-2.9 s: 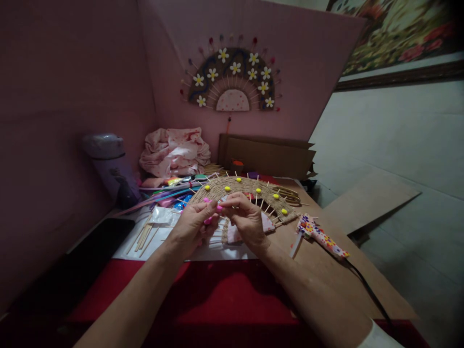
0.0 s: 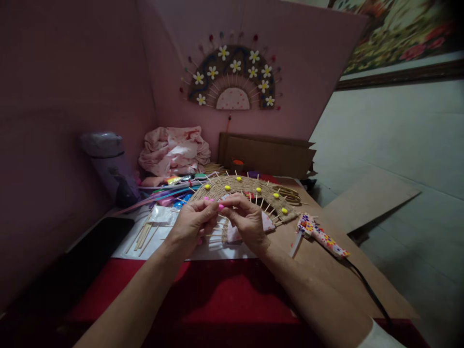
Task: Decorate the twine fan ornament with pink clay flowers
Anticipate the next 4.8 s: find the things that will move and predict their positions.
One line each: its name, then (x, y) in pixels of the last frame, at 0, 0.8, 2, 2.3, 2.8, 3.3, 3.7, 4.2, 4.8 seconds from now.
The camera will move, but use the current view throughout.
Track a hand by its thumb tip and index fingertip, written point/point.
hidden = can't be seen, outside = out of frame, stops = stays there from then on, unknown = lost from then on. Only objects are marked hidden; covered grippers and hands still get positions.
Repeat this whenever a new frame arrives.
pink clay petal: (221, 207) (221, 204) (221, 206) (220, 206) (222, 205) (222, 206) (189, 205) (205, 206) (205, 206)
left hand: (220, 201)/(215, 217) (220, 200)/(215, 215) (220, 199)/(213, 219) (220, 200)/(213, 215) (222, 203)/(215, 215) (221, 201)/(218, 215) (212, 198)/(206, 200) (207, 208)/(201, 210) (207, 207)/(203, 210)
right hand: (221, 209)/(221, 205) (223, 207)/(222, 206) (223, 207)/(225, 206) (223, 207)/(224, 206) (224, 206)/(223, 204) (225, 204)/(226, 208) (228, 201)/(224, 203) (219, 212)/(218, 214) (221, 211)/(222, 210)

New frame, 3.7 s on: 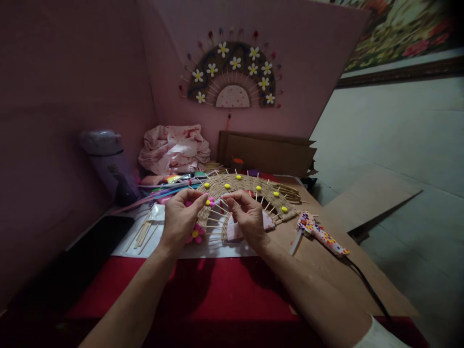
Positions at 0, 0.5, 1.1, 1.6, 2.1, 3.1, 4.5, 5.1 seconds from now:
pink clay petal: (188, 203) (205, 204) (206, 204) (207, 205) (208, 205) hidden (211, 204) (211, 204)
left hand: (211, 196)/(206, 198) (206, 206)/(201, 209) (207, 205)/(202, 208) (208, 204)/(204, 207) (204, 203)/(205, 203) (205, 214)/(208, 204) (215, 213)/(207, 209) (216, 214)/(210, 206)
right hand: (227, 199)/(224, 201) (218, 210)/(218, 212) (221, 209)/(222, 209) (223, 209)/(217, 207) stops

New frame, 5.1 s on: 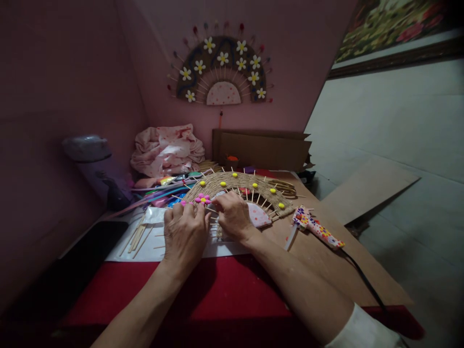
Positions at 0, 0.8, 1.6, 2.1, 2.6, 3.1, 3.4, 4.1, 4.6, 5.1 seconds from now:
left hand: (209, 214)/(203, 207) (204, 211)/(201, 203) (207, 213)/(201, 208) (207, 211)/(201, 205) (183, 203)/(183, 193) (192, 211)/(192, 209) (187, 207)/(189, 197) unknown
right hand: (218, 206)/(212, 205) (219, 206)/(213, 205) (219, 205)/(213, 205) (219, 205)/(213, 205) (221, 205)/(214, 206) (222, 205)/(216, 206) (222, 205)/(216, 207) (223, 200)/(218, 200) (230, 198)/(224, 194) (237, 205)/(230, 193)

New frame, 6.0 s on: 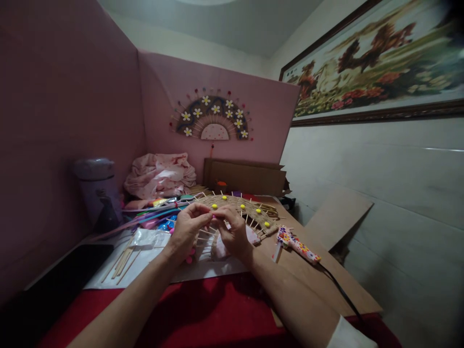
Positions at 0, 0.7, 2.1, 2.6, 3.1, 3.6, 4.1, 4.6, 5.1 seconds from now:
left hand: (215, 214)/(209, 213) (202, 200)/(202, 202) (216, 213)/(214, 218) (216, 214)/(210, 221) (216, 212)/(211, 223) (215, 212)/(210, 223) stops

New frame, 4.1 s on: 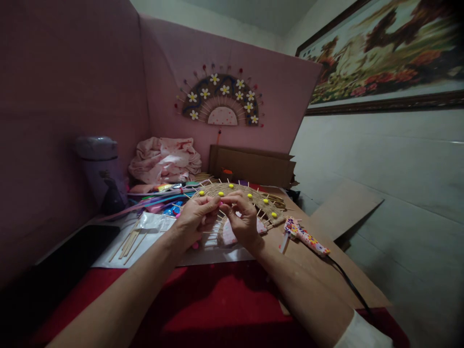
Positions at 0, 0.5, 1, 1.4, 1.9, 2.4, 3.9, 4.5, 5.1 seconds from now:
left hand: (224, 198)/(217, 209) (224, 199)/(216, 211) (224, 199)/(215, 209) (224, 198)/(215, 209) (224, 199)/(215, 210) (218, 196)/(217, 200) (225, 201)/(219, 206) (216, 196)/(212, 193) (223, 200)/(216, 210)
right hand: (222, 205)/(220, 203) (222, 204)/(221, 203) (222, 204)/(221, 203) (222, 203)/(221, 203) (221, 205)/(220, 203) (225, 200)/(224, 200) (220, 204)/(219, 204) (228, 195)/(227, 195) (219, 202)/(219, 202)

